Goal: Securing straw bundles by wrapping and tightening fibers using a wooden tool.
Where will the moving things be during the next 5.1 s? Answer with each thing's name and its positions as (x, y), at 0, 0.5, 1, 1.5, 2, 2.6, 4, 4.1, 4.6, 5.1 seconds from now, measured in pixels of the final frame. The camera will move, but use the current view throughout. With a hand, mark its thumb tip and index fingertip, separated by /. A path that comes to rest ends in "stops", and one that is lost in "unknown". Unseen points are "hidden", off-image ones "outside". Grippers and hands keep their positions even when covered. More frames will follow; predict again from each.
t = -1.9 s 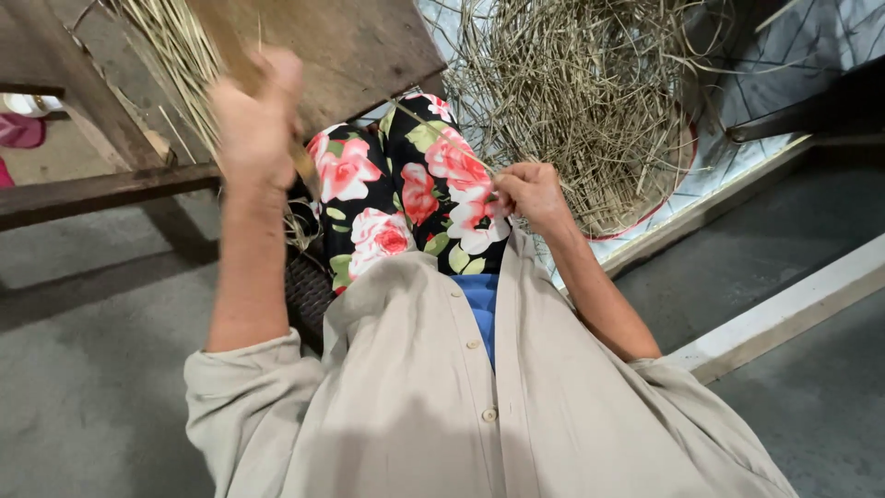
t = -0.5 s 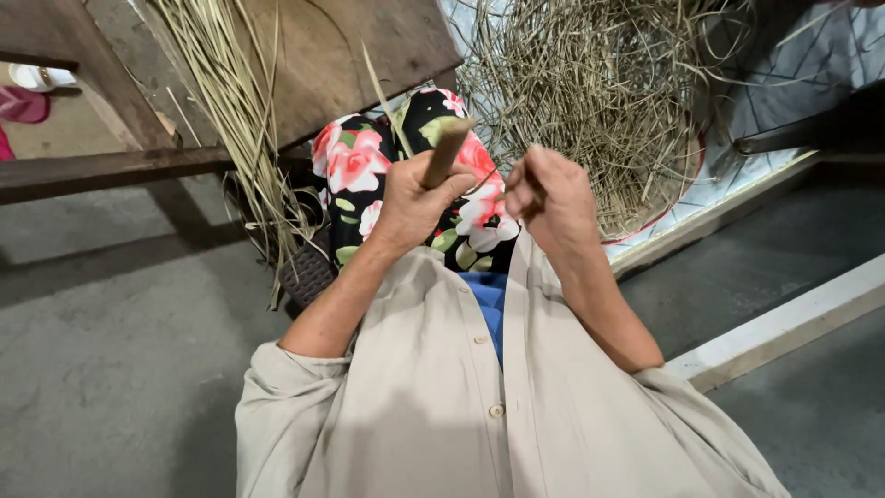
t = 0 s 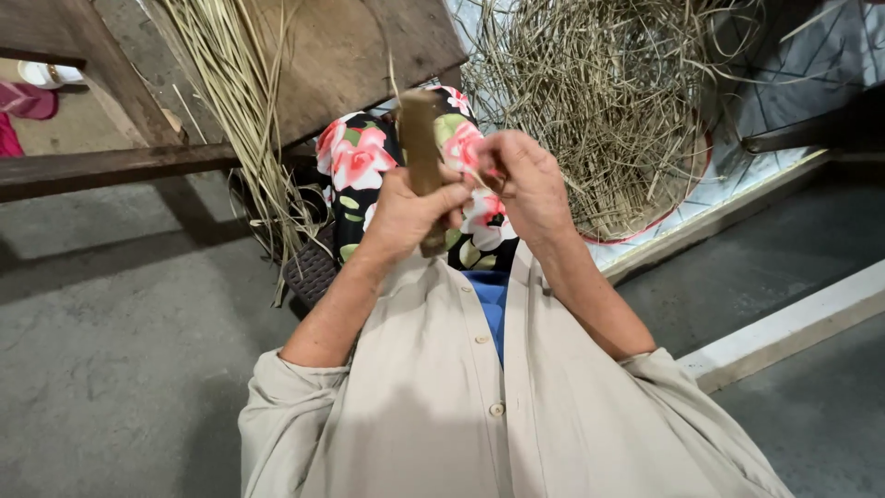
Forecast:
flat wooden stick tool: (422, 159) (275, 90) (490, 163) (324, 60) (486, 238) (215, 79) (167, 43) (284, 73) (423, 162) (467, 265)
single dried straw strand: (470, 174) (408, 158) (410, 144) (423, 184) (374, 210) (431, 193) (417, 143) (427, 148) (493, 163) hidden
left hand: (472, 196)/(467, 187) (342, 112)/(332, 119) (488, 187)/(466, 213) (328, 68)/(320, 99) (495, 231)/(500, 205) (236, 68)/(234, 93) (213, 31)/(192, 41) (346, 87)/(339, 98) (466, 199)/(461, 195) (436, 259)/(453, 263)
right hand: (498, 141)/(483, 156) (479, 201)/(474, 206) (473, 217)/(477, 236) (510, 244)/(506, 254) (506, 216)/(499, 225) (496, 235)/(490, 239) (513, 171)/(510, 170) (511, 159)/(506, 158) (531, 116)/(543, 113) (674, 168)/(678, 170)

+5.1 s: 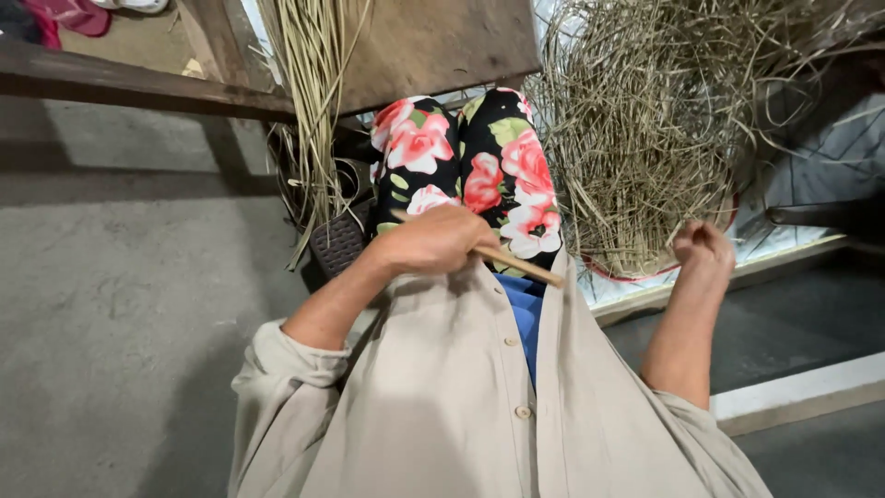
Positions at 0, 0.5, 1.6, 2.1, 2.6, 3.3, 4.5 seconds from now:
flat wooden stick tool: (509, 261) (301, 145) (415, 123) (441, 88) (434, 90) (438, 105) hidden
single dried straw strand: hidden hidden hidden hidden (530, 155) (520, 131) (566, 166)
left hand: (480, 249)/(495, 257) (300, 179)/(304, 170) (423, 138)/(451, 155) (455, 107)/(477, 131) (450, 107)/(474, 131) (471, 130)/(478, 145) unknown
right hand: (708, 215)/(712, 217) (601, 177)/(594, 169) (548, 189)/(546, 185) (539, 165)/(539, 146) (545, 146)/(540, 144) (555, 122)/(553, 114) (645, 180)/(639, 181)

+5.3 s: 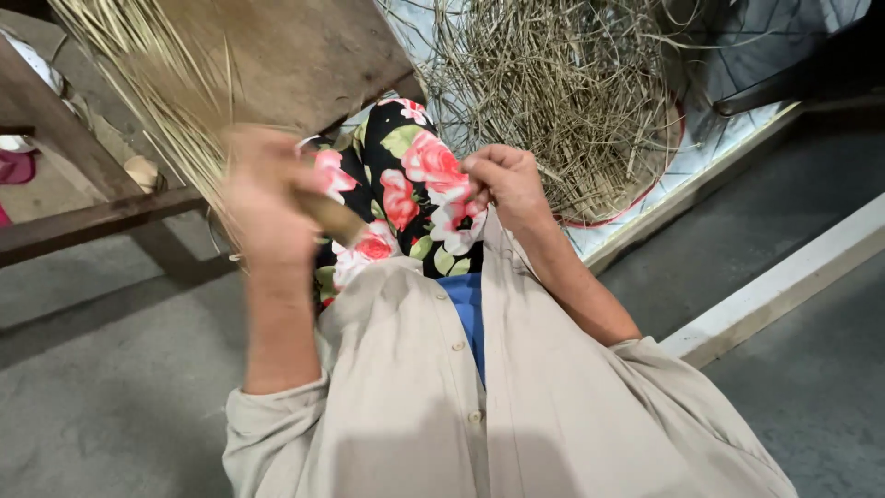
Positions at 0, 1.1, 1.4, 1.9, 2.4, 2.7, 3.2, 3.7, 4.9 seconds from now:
flat wooden stick tool: (311, 205) (432, 58) (312, 24) (464, 209) (301, 38) (507, 155) (362, 42) (394, 97) (381, 127)
single dried straw strand: (415, 169) (449, 181) (422, 157) (367, 163) (421, 180) (351, 127) (474, 208) (555, 216) (535, 265)
left hand: (281, 146)/(299, 157) (437, 82)/(422, 110) (329, 8)/(322, 21) (476, 174)/(474, 185) (322, 29)/(314, 44) (515, 189)/(481, 198) (378, 56)/(371, 97) (410, 99)/(400, 139) (404, 121)/(398, 119)
right hand: (465, 162)/(463, 163) (476, 216)/(483, 225) (523, 235)/(528, 243) (494, 197)/(507, 204) (485, 224)/(492, 235) (487, 209)/(480, 215) (567, 298)/(587, 299) (518, 156)/(518, 123) (482, 206)/(481, 216)

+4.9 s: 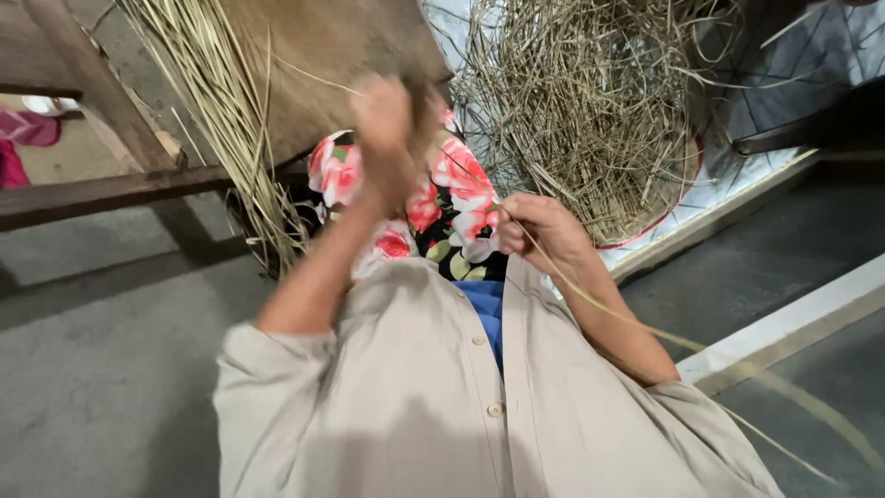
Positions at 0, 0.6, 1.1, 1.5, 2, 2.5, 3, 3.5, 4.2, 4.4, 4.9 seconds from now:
flat wooden stick tool: (418, 118) (334, 37) (517, 170) (413, 53) (468, 111) (488, 126) (382, 46) (463, 213) (279, 47) (504, 153) (299, 48)
single dried straw strand: (553, 270) (550, 313) (554, 310) (498, 286) (419, 290) (490, 289) (521, 265) (524, 240) (563, 302) (557, 305) (460, 220)
left hand: (442, 114)/(435, 112) (355, 32)/(346, 60) (521, 200)/(491, 209) (427, 100)/(420, 105) (473, 143)/(444, 165) (471, 159)/(449, 164) (385, 54)/(368, 78) (480, 198)/(481, 179) (310, 65)/(317, 101) (506, 173)/(476, 200) (333, 52)/(327, 91)
right hand: (506, 207)/(504, 217) (490, 245)/(500, 265) (493, 213)/(486, 230) (502, 300)/(514, 314) (443, 202)/(449, 205) (445, 189)/(448, 196) (486, 231)/(494, 255) (486, 204)/(490, 220) (497, 231)/(504, 252) (479, 216)/(483, 234) (502, 240)/(507, 262)

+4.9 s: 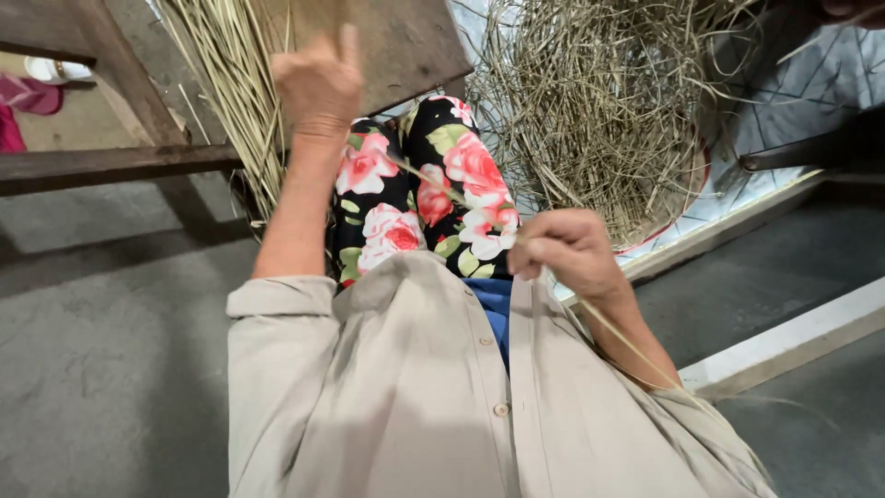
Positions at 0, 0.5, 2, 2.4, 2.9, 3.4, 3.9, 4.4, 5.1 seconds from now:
flat wooden stick tool: (324, 25) (440, 136) (382, 98) (405, 103) (300, 112) outside (506, 119) (359, 11) (359, 37)
single dried straw strand: (477, 210) (568, 293) hidden hidden hidden hidden hidden hidden hidden
single dried straw strand: hidden hidden (346, 98) (363, 91) (377, 109) (441, 65) (415, 113) (449, 158) (444, 170)
left hand: (358, 31)/(348, 71) (486, 153)/(473, 168) (432, 120)/(419, 132) (459, 118)/(443, 129) (431, 121)/(403, 130) outside/(191, 7) (511, 148)/(486, 157) (384, 14)/(371, 46) (380, 42)/(364, 54)
right hand: (521, 233)/(523, 255) (484, 177)/(475, 177) (626, 140)/(631, 132) (455, 149)/(449, 145) (509, 136)/(498, 135) (521, 169)/(514, 170) (486, 172)/(482, 190) (509, 213)/(507, 225) (490, 224)/(491, 238)

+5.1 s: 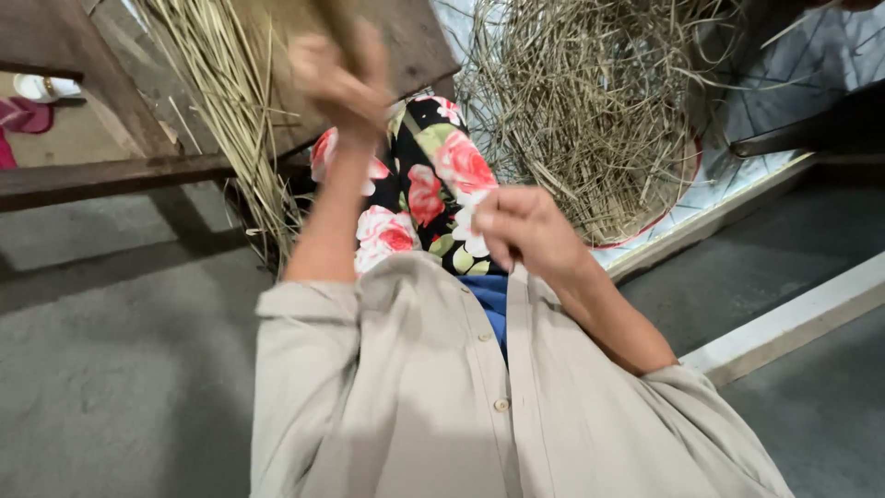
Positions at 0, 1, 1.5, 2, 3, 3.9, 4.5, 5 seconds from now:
flat wooden stick tool: (340, 35) (468, 180) (504, 143) (395, 38) (315, 62) (425, 123) (440, 194) (401, 222)
single dried straw strand: (431, 163) (364, 20) (393, 45) (421, 167) (421, 170) (363, 53) (371, 52) (549, 203)
left hand: (361, 38)/(346, 51) (431, 180)/(452, 176) (516, 175)/(482, 187) (394, 58)/(376, 92) (325, 57)/(319, 70) (429, 117)/(422, 130) (434, 208)/(448, 175) (384, 235)/(397, 241)
right hand: (479, 215)/(481, 229) (477, 183)/(471, 185) (486, 198)/(496, 213) (472, 219)/(472, 232) (474, 215)/(469, 227) (473, 222)/(477, 240) (488, 223)/(487, 228) (659, 185)/(660, 181)

